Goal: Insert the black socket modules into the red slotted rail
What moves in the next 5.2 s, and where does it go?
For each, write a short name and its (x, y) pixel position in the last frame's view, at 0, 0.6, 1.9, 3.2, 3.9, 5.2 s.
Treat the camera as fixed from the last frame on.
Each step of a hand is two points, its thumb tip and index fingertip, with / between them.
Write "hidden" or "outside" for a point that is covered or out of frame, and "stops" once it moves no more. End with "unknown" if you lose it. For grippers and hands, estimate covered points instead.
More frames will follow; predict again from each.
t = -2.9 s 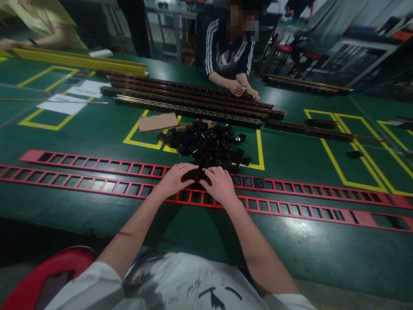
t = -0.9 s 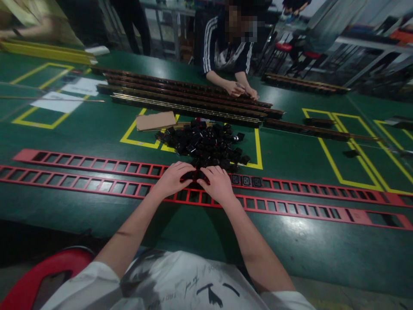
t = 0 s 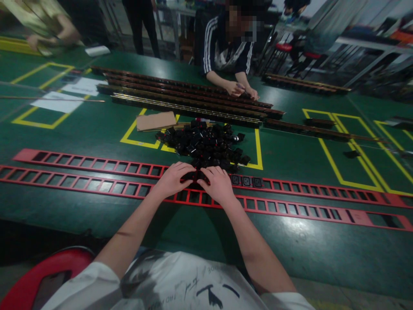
right hand: (199, 179)/(200, 169) (198, 180)/(200, 169) (199, 180)/(201, 169) (199, 180)/(201, 169) (199, 178)/(200, 168) (220, 165)/(212, 167)

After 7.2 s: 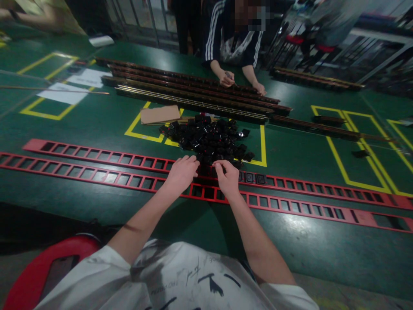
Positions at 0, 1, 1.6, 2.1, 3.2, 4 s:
red slotted rail: (208, 172) (208, 172) (208, 172) (209, 171) (222, 174) (223, 174)
black socket module: (197, 171) (197, 170) (197, 169) (197, 169) (210, 172) hidden
left hand: (195, 173)/(197, 168) (194, 172)/(199, 164) (193, 172)/(195, 166) (193, 173)/(195, 166) (198, 178)/(199, 166) (185, 154)/(185, 153)
right hand: (217, 163)/(213, 165) (206, 170)/(204, 168) (202, 173)/(201, 166) (202, 173)/(201, 167) (206, 175)/(207, 167) (204, 174)/(208, 166)

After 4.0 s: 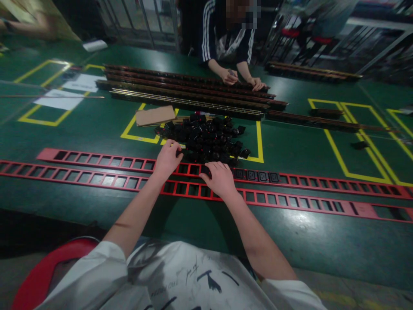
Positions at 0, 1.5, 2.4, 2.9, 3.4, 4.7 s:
black socket module: (179, 152) (190, 165) (192, 169) stops
left hand: (180, 154)/(181, 152) (194, 173)/(193, 159) (199, 176)/(195, 165) (199, 176)/(195, 164) (199, 173)/(194, 164) (197, 175)/(199, 166)

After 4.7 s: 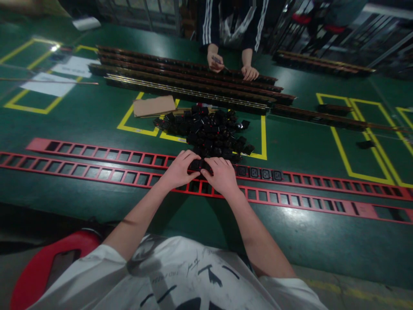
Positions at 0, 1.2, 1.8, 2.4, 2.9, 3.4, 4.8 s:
left hand: (199, 171)/(201, 161) (195, 169)/(200, 161) (196, 169)/(199, 161) (197, 169)/(199, 161) (197, 169)/(201, 161) (195, 169)/(200, 161) (190, 169)/(193, 158)

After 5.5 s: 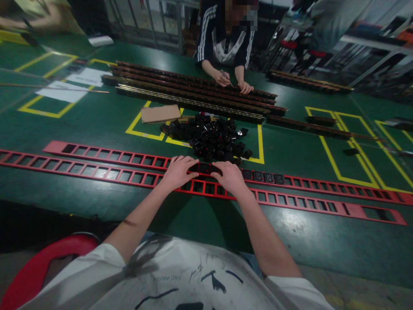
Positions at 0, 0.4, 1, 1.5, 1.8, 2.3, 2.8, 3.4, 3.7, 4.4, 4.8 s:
red slotted rail: (225, 171) (225, 171) (225, 171) (225, 171) (225, 171) (225, 171) (225, 171) (225, 171) (220, 173) (224, 172) (240, 175)
left hand: (197, 173)/(200, 162) (197, 173)/(200, 162) (197, 173)/(199, 162) (197, 173)/(200, 162) (198, 173)/(200, 162) (198, 173)/(199, 161) (198, 173)/(199, 161) (196, 171)/(199, 161) (195, 171)/(198, 161) (188, 170)/(191, 159) (197, 174)/(198, 163)
right hand: (211, 172)/(210, 164) (260, 177)/(258, 169) (278, 182)/(274, 172) (272, 183)/(268, 173) (267, 181)/(263, 173) (265, 179)/(262, 171) (265, 179)/(262, 172) (202, 172)/(200, 163) (203, 170)/(203, 164) (203, 172)/(202, 163) (218, 176)/(218, 168)

